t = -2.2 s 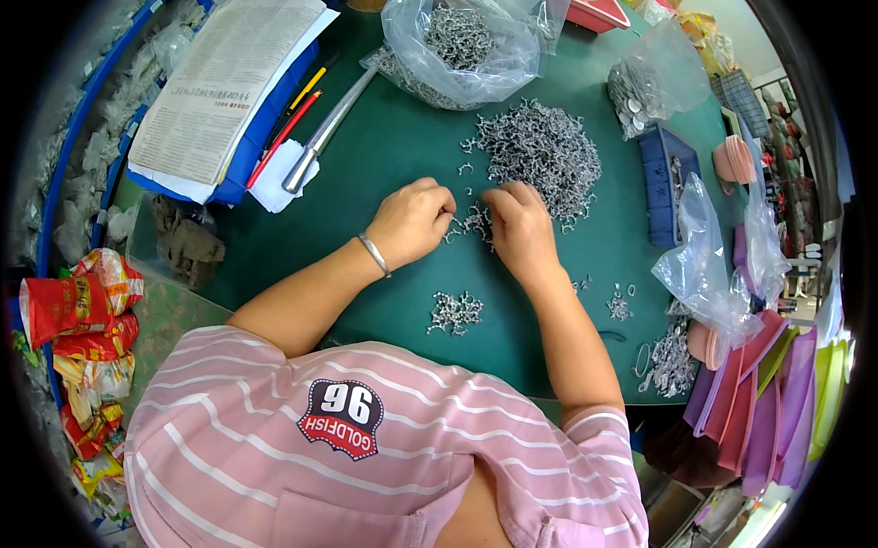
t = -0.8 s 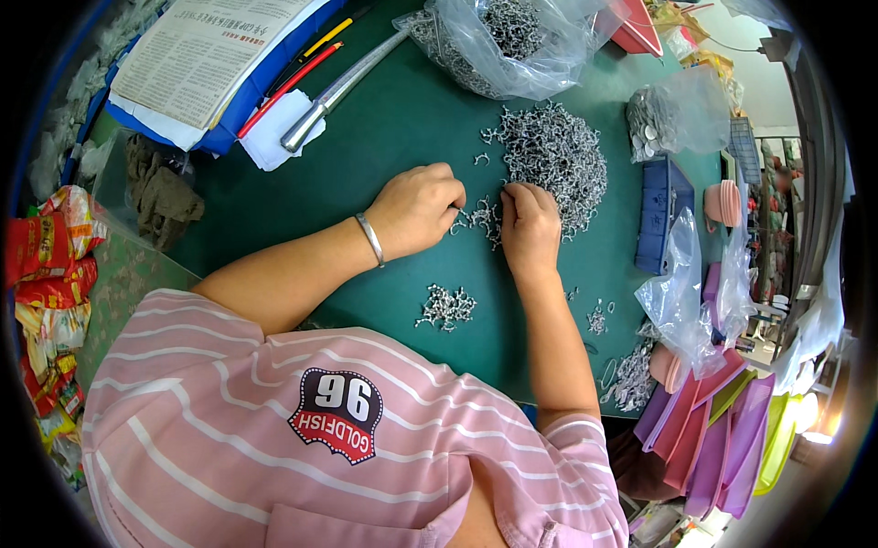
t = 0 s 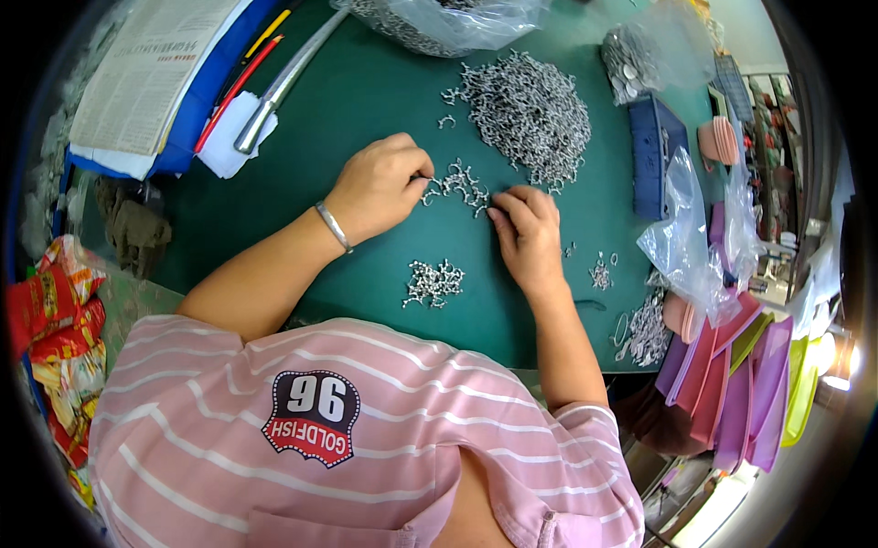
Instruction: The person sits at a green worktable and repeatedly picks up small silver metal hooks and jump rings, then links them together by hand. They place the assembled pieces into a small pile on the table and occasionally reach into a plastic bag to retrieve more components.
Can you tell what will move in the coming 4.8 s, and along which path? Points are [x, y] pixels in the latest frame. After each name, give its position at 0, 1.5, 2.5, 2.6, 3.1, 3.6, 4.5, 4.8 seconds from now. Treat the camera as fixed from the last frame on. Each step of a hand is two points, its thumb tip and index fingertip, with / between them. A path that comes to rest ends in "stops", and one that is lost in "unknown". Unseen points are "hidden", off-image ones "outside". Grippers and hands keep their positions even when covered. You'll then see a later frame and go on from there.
small curved silver hook: [432, 179] [431, 180] [450, 212] [450, 214] [453, 223] [462, 235] [462, 243] [453, 261]
small curved silver hook: hidden [511, 204] [468, 210] [468, 211] [462, 228] [471, 236] [464, 247] [457, 263]
left hand: [419, 178]/[422, 174] [416, 177]/[420, 172] [442, 213]/[444, 202] [440, 214]/[443, 203] [441, 224]/[446, 210] [446, 232]/[457, 218] [450, 234]/[454, 246] [444, 259]/[442, 260]
right hand: [503, 212]/[504, 200] [543, 238]/[548, 234] [483, 215]/[487, 203] [478, 218]/[484, 208] [464, 236]/[470, 226] [486, 246]/[479, 235] [483, 251]/[467, 243] [472, 265]/[460, 257]

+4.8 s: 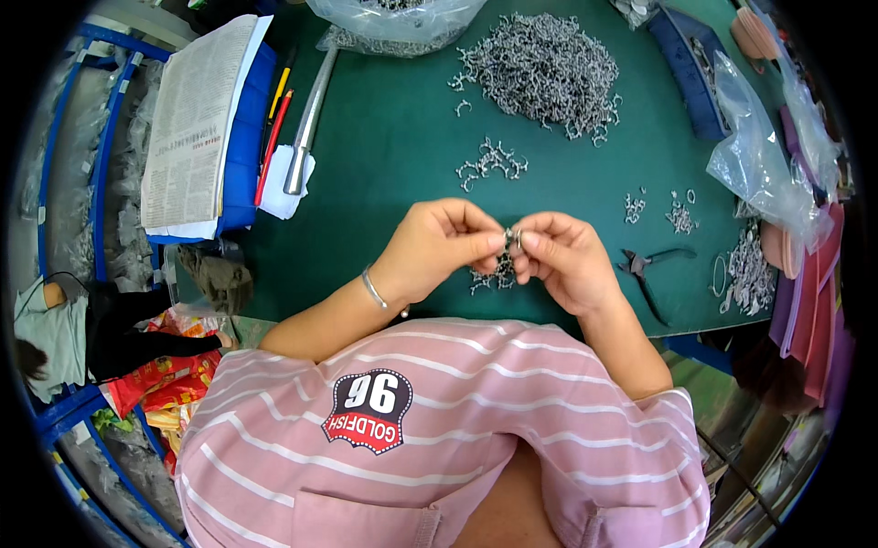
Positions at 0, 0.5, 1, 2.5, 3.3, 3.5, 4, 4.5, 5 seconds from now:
small curved silver hook: hidden [515, 167] [520, 202] [512, 236] hidden hidden hidden hidden hidden
small curved silver hook: hidden hidden [484, 189] [499, 235] hidden hidden hidden hidden hidden
small curved silver hook: hidden hidden hidden [478, 186] [495, 207] [506, 210] [504, 214] [505, 219] [504, 235]
small curved silver hook: hidden hidden hidden [508, 198] [518, 205] [520, 209] [519, 216] [520, 219] [514, 233]
left hand: [495, 239]/[496, 239] [474, 181]/[469, 166] [475, 191]/[475, 182] [491, 240]/[492, 228] [488, 213]/[481, 204] [495, 218]/[491, 210] [491, 211]/[498, 212] [493, 217]/[498, 213] [489, 237]/[493, 231]
right hand: [526, 238]/[513, 233] [521, 179]/[520, 160] [527, 195]/[521, 191] [530, 225]/[526, 217] [528, 208]/[526, 207] [532, 210]/[523, 207] [533, 212]/[521, 208] [531, 216]/[521, 209] [527, 234]/[522, 226]

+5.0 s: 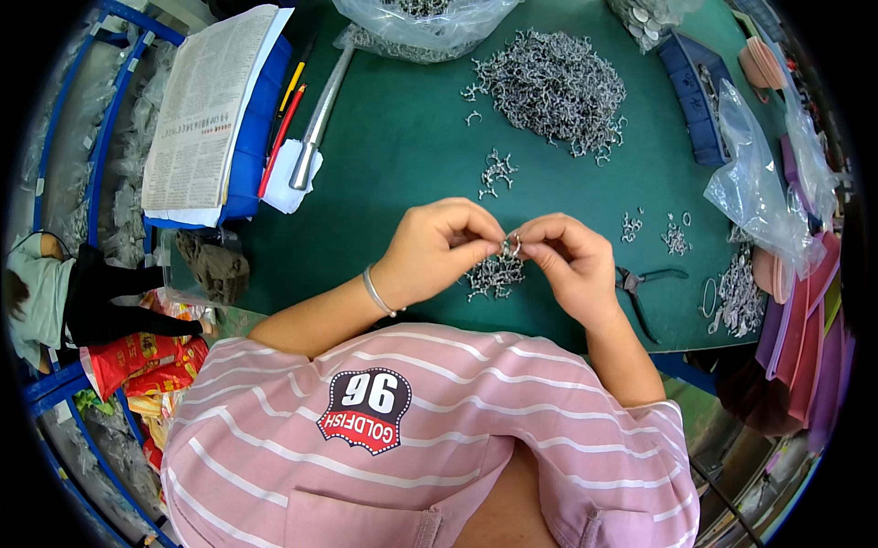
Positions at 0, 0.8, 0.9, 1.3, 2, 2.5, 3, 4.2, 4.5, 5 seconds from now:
small curved silver hook: hidden [490, 203] [495, 206] [501, 217] [508, 228] [510, 232] [505, 232] [519, 241] [512, 242] hidden
small curved silver hook: hidden [511, 195] [516, 201] [515, 221] [515, 231] [519, 231] [511, 236] [526, 241] [519, 241] hidden
left hand: [490, 247]/[495, 241] [481, 209]/[476, 198] [484, 211]/[479, 202] [489, 228]/[494, 215] [492, 232]/[494, 218] [493, 237]/[497, 217] [489, 230]/[494, 220] [499, 247]/[504, 240] [499, 247]/[503, 237] [487, 231]/[495, 215]
right hand: [527, 246]/[523, 238] [520, 200]/[525, 191] [523, 207]/[524, 194] [525, 222]/[520, 210] [521, 239]/[534, 207] [520, 243]/[534, 213] [519, 241]/[523, 217] [526, 255]/[528, 253] [518, 263]/[517, 259] [637, 172]/[642, 166]

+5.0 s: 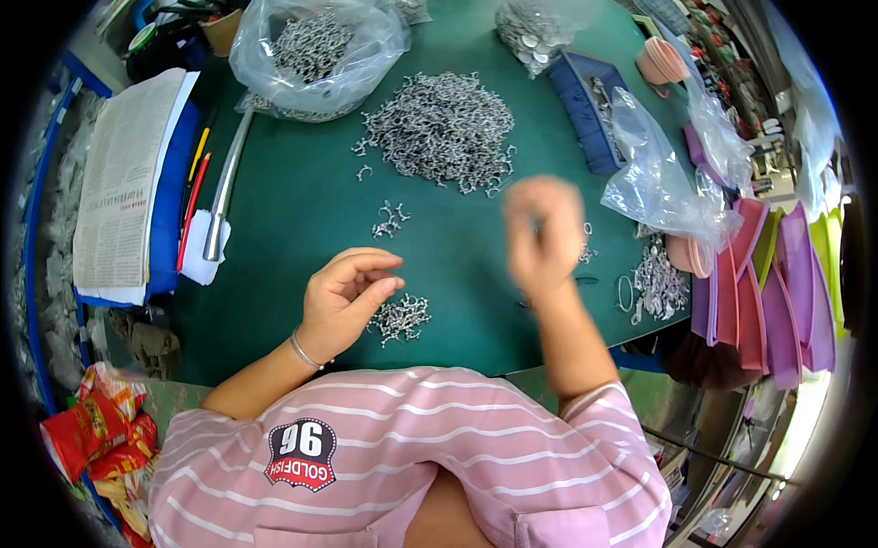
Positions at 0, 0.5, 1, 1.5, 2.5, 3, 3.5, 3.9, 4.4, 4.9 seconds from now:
small curved silver hook: [364, 171] [364, 171] [364, 171] [364, 171] [418, 252] [429, 273] [432, 290] [415, 280] [408, 286] [415, 287]
small curved silver hook: hidden hidden hidden hidden hidden [441, 266] [443, 265] [440, 269] [437, 277] [421, 285]
left hand: [388, 280]/[394, 264] [374, 260]/[376, 237] [377, 247]/[375, 242] [356, 186]/[356, 173] [406, 259]/[410, 239] [414, 277]/[413, 252] [417, 283]/[413, 261] [401, 274]/[407, 263] [397, 275]/[403, 267] [403, 289]/[406, 272]
right hand: [525, 201]/[528, 196] [531, 162]/[528, 148] [432, 241]/[431, 235] [428, 230]/[427, 219] [430, 265]/[432, 252] [443, 269]/[440, 264] [461, 273]/[457, 261] [461, 273]/[463, 263] [449, 275]/[450, 266] [429, 283]/[433, 275]

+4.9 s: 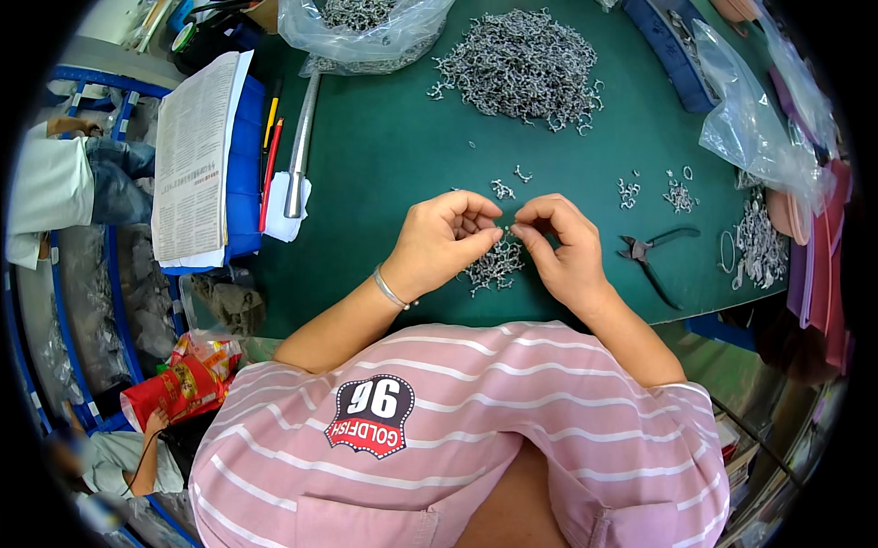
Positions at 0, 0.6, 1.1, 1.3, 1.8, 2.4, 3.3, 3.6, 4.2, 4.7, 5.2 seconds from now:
small curved silver hook: hidden hidden hidden hidden [498, 180] [483, 169] [478, 170] [491, 184] [490, 255] hidden hidden
small curved silver hook: hidden hidden hidden hidden hidden [514, 168] [506, 163] [512, 179] [495, 251] hidden hidden
left hand: [493, 235]/[495, 217] [495, 232]/[495, 224] [478, 240]/[481, 231] [488, 196]/[495, 178] [484, 184]/[483, 174] [472, 170]/[478, 162] [467, 175]/[471, 163] [476, 185]/[480, 174] [472, 262]/[484, 259] [493, 174]/[491, 163] [487, 193]/[488, 182]
right hand: [519, 228]/[523, 219] [545, 177]/[538, 166] [518, 219]/[518, 209] [517, 215]/[521, 210] [524, 199]/[521, 191] [519, 171]/[514, 162] [515, 170]/[512, 165] [520, 174]/[512, 165] [510, 251]/[505, 246] [527, 176]/[527, 163] [522, 181]/[514, 174]

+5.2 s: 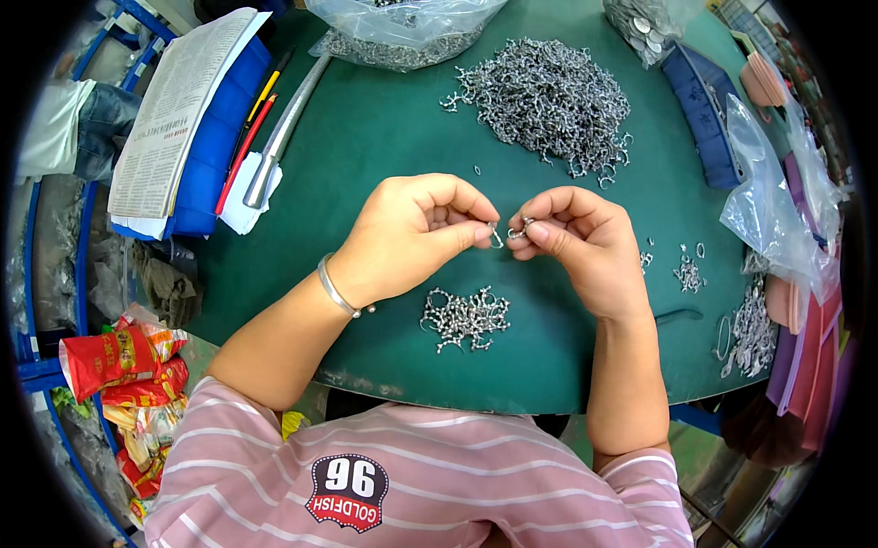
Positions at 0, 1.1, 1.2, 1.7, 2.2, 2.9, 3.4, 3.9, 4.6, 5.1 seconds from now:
left hand: [484, 230]/[488, 217] [410, 180]/[411, 168] [411, 179]/[412, 167] [420, 164]/[421, 143] [455, 134]/[458, 123] [505, 164]/[520, 143] [452, 141]/[452, 126] [467, 181]/[466, 174] [463, 178]/[464, 154] [498, 222]/[496, 206]
right hand: [529, 224]/[522, 214] [465, 197]/[465, 171] [458, 208]/[456, 184] [627, 253]/[624, 235] [513, 237]/[499, 211] [548, 210]/[543, 171] [531, 202]/[518, 184] [531, 204]/[528, 192] [521, 219]/[518, 203] [518, 229]/[519, 188]

